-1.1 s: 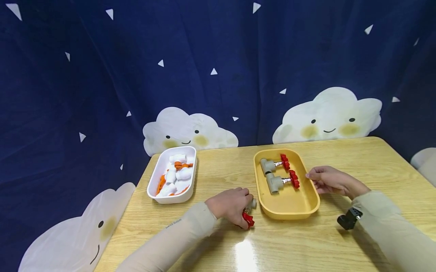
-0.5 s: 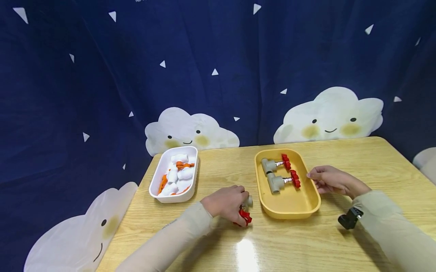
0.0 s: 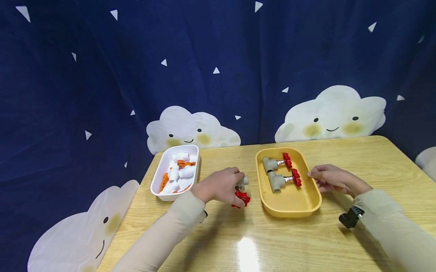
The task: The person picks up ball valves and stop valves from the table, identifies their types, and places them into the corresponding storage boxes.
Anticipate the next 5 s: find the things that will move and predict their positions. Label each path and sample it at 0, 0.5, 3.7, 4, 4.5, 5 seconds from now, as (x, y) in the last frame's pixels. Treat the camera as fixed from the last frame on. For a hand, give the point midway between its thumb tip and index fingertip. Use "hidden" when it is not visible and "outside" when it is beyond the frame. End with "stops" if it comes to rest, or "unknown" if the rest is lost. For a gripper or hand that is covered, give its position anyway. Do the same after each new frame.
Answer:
gray stop valve with red handwheel: (242, 190) (255, 188) hidden (288, 194) stops
left hand: (244, 195) (258, 192) unknown

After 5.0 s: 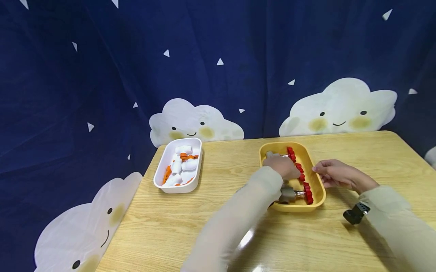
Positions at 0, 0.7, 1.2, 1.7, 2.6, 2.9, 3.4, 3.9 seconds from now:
yellow plastic storage box: (293, 178) (293, 178) (293, 178) (293, 178) (293, 178) (294, 178) (304, 175) (314, 172)
right hand: (313, 172) (313, 172) (312, 173) (313, 173) (313, 174) (315, 174) (325, 171) (337, 169)

